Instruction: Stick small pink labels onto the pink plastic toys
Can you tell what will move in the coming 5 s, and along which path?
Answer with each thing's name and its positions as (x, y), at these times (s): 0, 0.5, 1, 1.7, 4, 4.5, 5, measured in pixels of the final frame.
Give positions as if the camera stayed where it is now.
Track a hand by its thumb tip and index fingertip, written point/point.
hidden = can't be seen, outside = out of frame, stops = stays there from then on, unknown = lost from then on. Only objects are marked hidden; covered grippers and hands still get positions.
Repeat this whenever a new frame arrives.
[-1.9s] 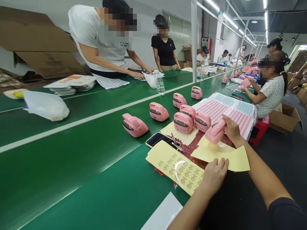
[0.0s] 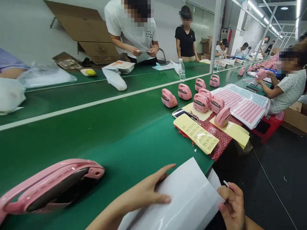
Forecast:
large white backing sheet: (182, 201) outside (230, 206) (240, 142) (236, 137) (230, 130) (229, 131)
stack of pink label sheets: (242, 104) (242, 104) (242, 104) (242, 104) hidden (237, 98) (238, 101)
left hand: (175, 203)/(179, 174) outside (230, 205)/(233, 220) (221, 114)/(219, 108) (232, 161)/(241, 159) (228, 148)/(233, 140) (224, 143)/(231, 137)
right hand: (222, 208)/(224, 185) (212, 177)/(213, 164) (270, 181)/(260, 165) (262, 119)/(262, 114) unknown

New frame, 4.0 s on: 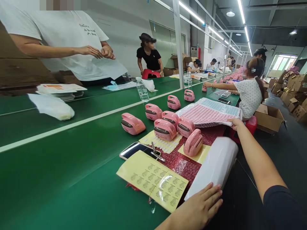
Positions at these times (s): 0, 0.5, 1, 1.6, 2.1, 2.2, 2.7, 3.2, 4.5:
large white backing sheet: (214, 166) (208, 157) (208, 156) (201, 162) (205, 157) (205, 158) (207, 152) (206, 153) (203, 166)
pink plastic toy: (193, 143) (193, 143) (193, 143) (184, 143) (173, 146) (173, 146) (173, 146) (173, 146) (187, 147)
stack of pink label sheets: hidden (211, 115) (212, 119) (211, 120) (211, 120) (211, 120) (212, 116) (211, 117) (212, 123)
left hand: (212, 212)/(223, 202) (207, 185)/(212, 171) (202, 177)/(211, 164) (202, 173)/(209, 160) (198, 172)/(205, 160) (198, 171)/(207, 159) (195, 165)/(204, 152) (199, 163)/(197, 155) (195, 169)/(193, 163)

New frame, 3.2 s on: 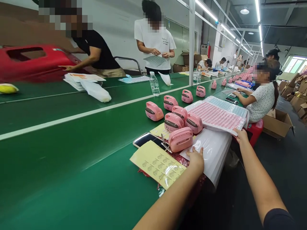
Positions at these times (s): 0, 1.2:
large white backing sheet: (211, 150) (208, 162)
pink plastic toy: (181, 139) (193, 142)
left hand: (203, 159)/(202, 151) (200, 164)/(198, 157)
right hand: (236, 124)/(235, 124) (196, 135)/(198, 122)

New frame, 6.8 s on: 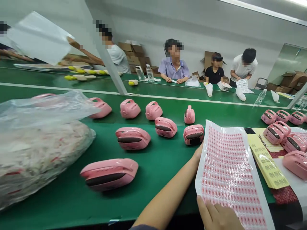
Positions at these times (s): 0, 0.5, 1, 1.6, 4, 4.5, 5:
pink plastic toy: (194, 135) (194, 133) (185, 132) (186, 130) stops
single sheet of pink labels: hidden (226, 179) (226, 174) (227, 172) (235, 163) stops
clear plastic film: hidden (226, 179) (226, 174) (227, 172) outside outside (306, 193)

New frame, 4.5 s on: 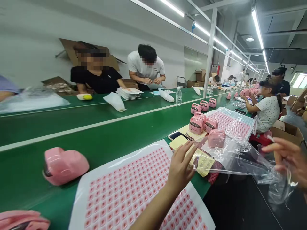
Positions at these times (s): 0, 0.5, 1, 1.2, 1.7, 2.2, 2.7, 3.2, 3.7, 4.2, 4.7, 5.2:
clear plastic film: (240, 160) (223, 170) (187, 186) (180, 188) (150, 201) (139, 212) outside outside (144, 217) outside (185, 218) (184, 218)
left hand: (195, 157)/(200, 147) (164, 171)/(170, 173) (188, 183)/(189, 175) (170, 217)/(180, 209) outside/(135, 214) outside/(103, 222) (98, 199)/(152, 193) outside (16, 229)/outside unknown
right hand: (274, 166)/(272, 142) (241, 166)/(230, 166) unknown

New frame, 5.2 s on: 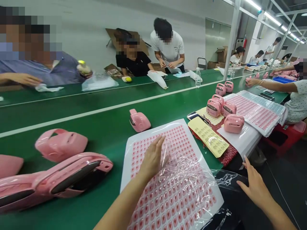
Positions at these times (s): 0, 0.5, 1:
clear plastic film: (197, 185) (186, 190) hidden
left hand: (166, 151)/(164, 136) (158, 192)/(157, 192) (188, 136)/(183, 142)
right hand: (238, 178)/(242, 158) (210, 173)/(206, 156) (228, 141)/(228, 130)

